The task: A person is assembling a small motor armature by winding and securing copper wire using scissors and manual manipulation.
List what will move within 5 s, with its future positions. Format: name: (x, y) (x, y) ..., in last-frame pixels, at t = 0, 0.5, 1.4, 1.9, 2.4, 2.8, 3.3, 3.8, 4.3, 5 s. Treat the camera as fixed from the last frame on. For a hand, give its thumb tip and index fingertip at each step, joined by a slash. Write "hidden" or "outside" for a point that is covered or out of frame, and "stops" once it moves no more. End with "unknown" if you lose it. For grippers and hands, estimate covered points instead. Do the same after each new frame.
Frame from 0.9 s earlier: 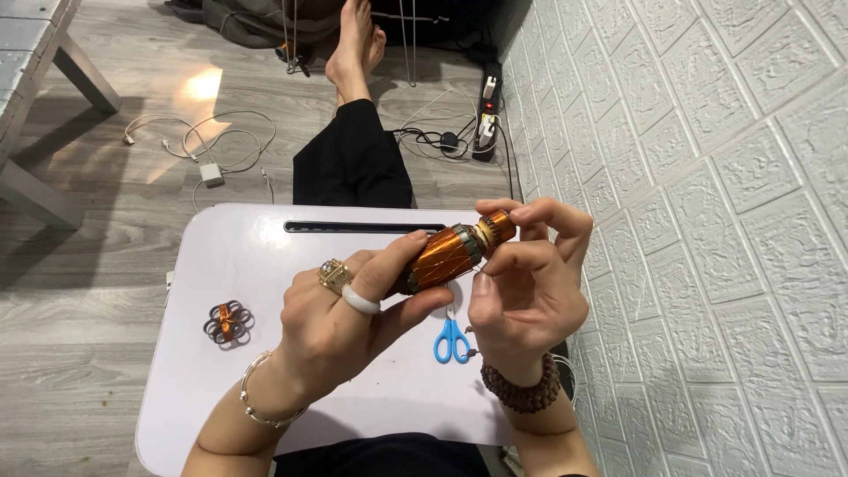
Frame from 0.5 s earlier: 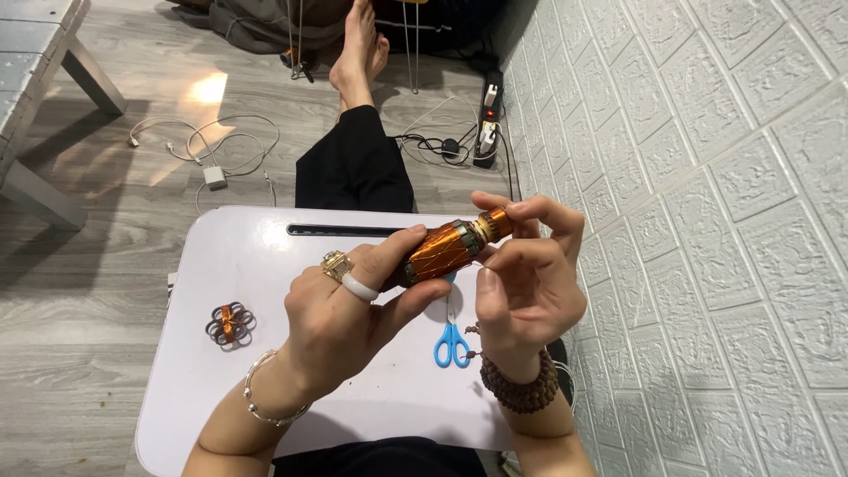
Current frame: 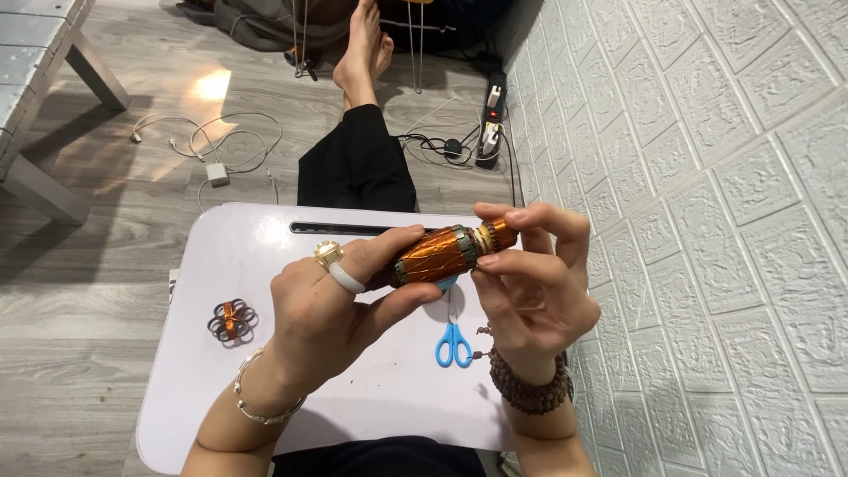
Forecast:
copper-wound motor armature: (441, 254) (440, 260) (456, 261) (453, 255) (459, 257) (461, 253) (449, 245) (451, 249) (447, 243) (448, 240)
left hand: (438, 296)/(419, 230) (437, 297)/(422, 236) (456, 299)/(437, 239) (454, 291)/(433, 234) (460, 293)/(442, 236) (461, 290)/(444, 235) (446, 285)/(422, 221) (449, 286)/(424, 226) (448, 278)/(424, 221) (447, 279)/(428, 222)
right hand: (474, 270)/(486, 267) (476, 278)/(482, 272) (486, 277)/(500, 268) (485, 274)/(491, 266) (490, 271)/(498, 266) (490, 272)/(499, 269) (489, 276)/(504, 259) (480, 278)/(491, 271) (479, 264)/(489, 258) (483, 262)/(492, 261)

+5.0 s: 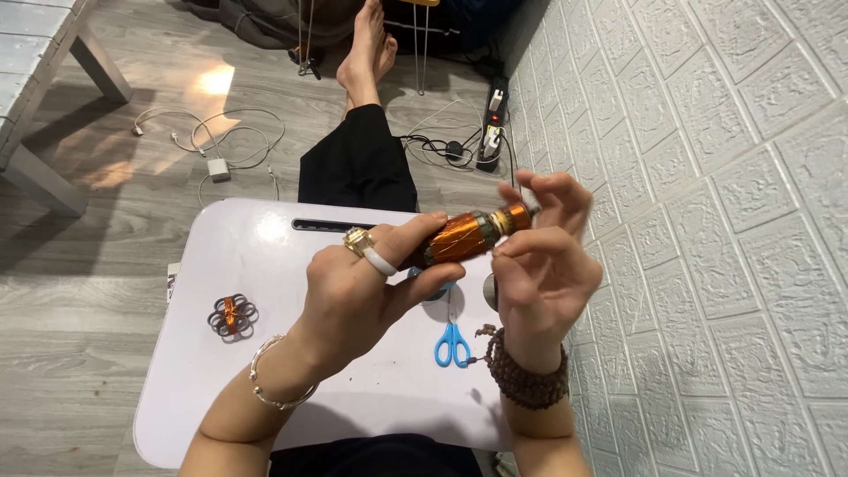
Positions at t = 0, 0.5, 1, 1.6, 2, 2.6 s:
copper-wound motor armature: (458, 237) (450, 250) (457, 278) (446, 255) (430, 249) (430, 253)
left hand: (456, 275)/(440, 218) (443, 275)/(438, 227) (449, 294)/(451, 264) (438, 274)/(439, 239) (422, 278)/(418, 228) (426, 291)/(421, 231)
right hand: (492, 259)/(501, 258) (515, 264)/(522, 261) (506, 260)/(513, 258) (548, 240)/(548, 188) (459, 276)/(465, 215) (457, 282)/(462, 226)

